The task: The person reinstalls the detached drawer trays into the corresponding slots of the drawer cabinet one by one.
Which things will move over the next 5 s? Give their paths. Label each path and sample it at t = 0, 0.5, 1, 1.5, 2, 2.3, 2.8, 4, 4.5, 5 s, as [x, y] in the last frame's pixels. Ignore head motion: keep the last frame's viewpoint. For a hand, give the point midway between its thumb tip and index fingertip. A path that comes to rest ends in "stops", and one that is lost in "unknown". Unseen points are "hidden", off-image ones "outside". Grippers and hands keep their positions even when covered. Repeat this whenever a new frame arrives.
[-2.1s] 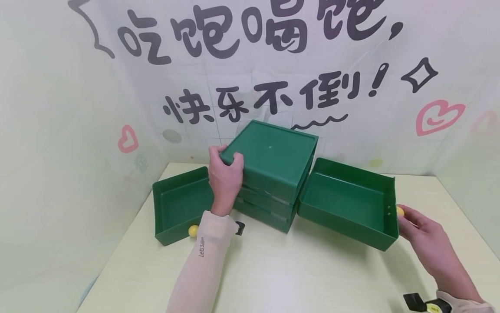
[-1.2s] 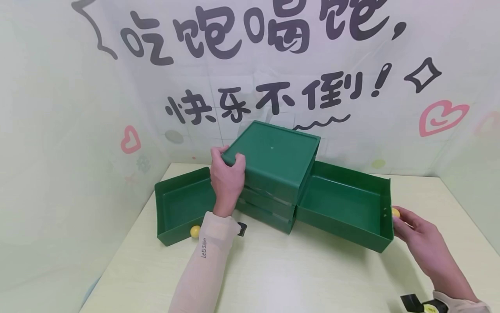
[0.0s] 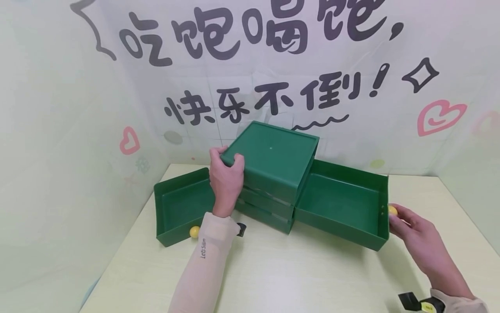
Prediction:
green drawer tray with yellow knob: [341, 204] [338, 204] [333, 204] [332, 203] [327, 202] [324, 201] [324, 201] [319, 198] [317, 197] [315, 196]
right hand: [378, 210] [373, 209] [365, 210] [361, 209] [355, 206] [349, 206] [346, 205] [337, 201] [333, 201] [328, 199]

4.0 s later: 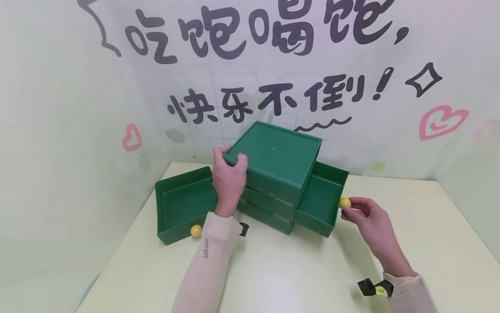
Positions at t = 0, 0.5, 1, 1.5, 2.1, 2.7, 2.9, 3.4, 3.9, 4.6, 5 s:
green drawer tray with yellow knob: [321, 199] [319, 198] [317, 198] [314, 196] [311, 195] [309, 193] [308, 194] [307, 193] [307, 191] [306, 188] [305, 188]
right hand: [338, 202] [335, 202] [329, 200] [324, 198] [318, 196] [313, 194] [312, 194] [309, 193] [307, 192] [304, 190] [303, 189]

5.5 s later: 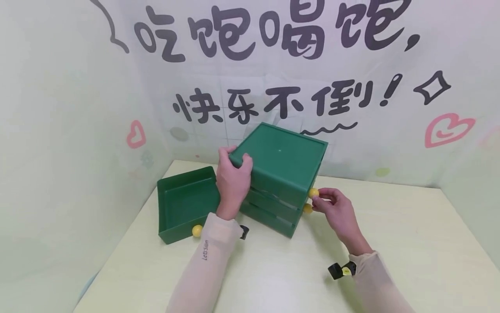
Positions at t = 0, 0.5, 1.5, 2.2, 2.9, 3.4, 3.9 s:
green drawer cabinet: [277, 178] [277, 179] [277, 178] [277, 178] [284, 183] [292, 186] [301, 189]
green drawer tray with yellow knob: [311, 192] [311, 193] [311, 193] [310, 194] [316, 201] [320, 209] [325, 215]
left hand: [234, 151] [234, 151] [242, 166] [243, 168] [247, 169] [255, 170] [262, 168]
right hand: [308, 194] [322, 178] [319, 138] [316, 141] [326, 150] [337, 159] [350, 167]

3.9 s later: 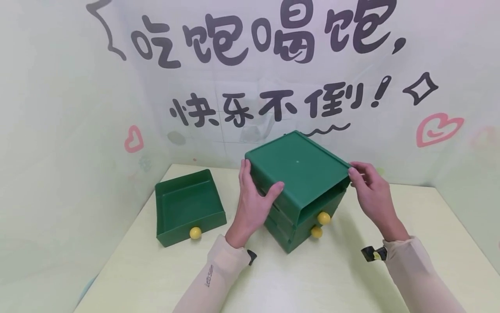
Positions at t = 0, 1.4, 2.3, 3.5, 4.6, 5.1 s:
green drawer cabinet: [295, 189] [316, 194] [319, 194] [320, 191] [328, 192] [329, 192]
green drawer tray with yellow knob: [320, 215] [325, 226] stops
left hand: [257, 169] [269, 163] [275, 170] [281, 181] [285, 179] [285, 178]
right hand: [342, 167] [361, 188] [364, 184] [350, 164] [358, 167] [353, 155]

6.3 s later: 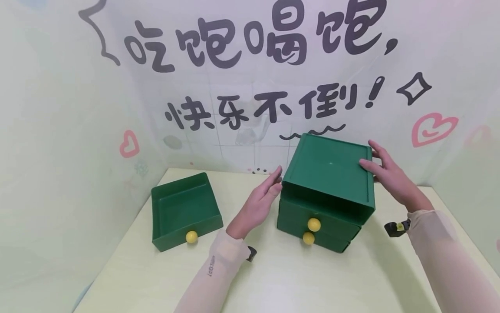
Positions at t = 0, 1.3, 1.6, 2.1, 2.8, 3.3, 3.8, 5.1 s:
green drawer cabinet: [327, 191] [333, 195] [335, 196] [337, 196] [341, 197] [346, 198] [348, 197] [351, 198]
left hand: [275, 175] [213, 208] [196, 220] [185, 241] [189, 241] [190, 241] [187, 242] [177, 243]
right hand: [358, 150] [373, 160] [377, 162] [382, 164] [388, 167] [395, 170] stops

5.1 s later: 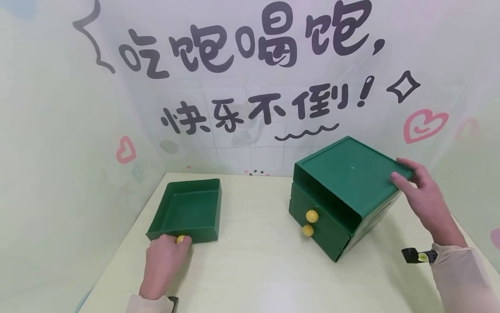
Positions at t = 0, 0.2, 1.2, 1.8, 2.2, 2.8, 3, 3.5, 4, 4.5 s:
green drawer tray with yellow knob: [318, 215] [317, 214] [315, 212] [315, 210] [313, 208] [315, 207] [319, 211] [331, 224] stops
green drawer tray with yellow knob: [188, 210] [188, 210] [191, 202] [211, 195] [225, 193] [252, 196] [259, 198] [270, 203] [276, 206] [282, 208]
left hand: [175, 246] [174, 244] [172, 237] [182, 233] [193, 227] [212, 223] [216, 224] [222, 228] [227, 228] [231, 230]
right hand: [388, 167] [389, 172] [387, 177] stops

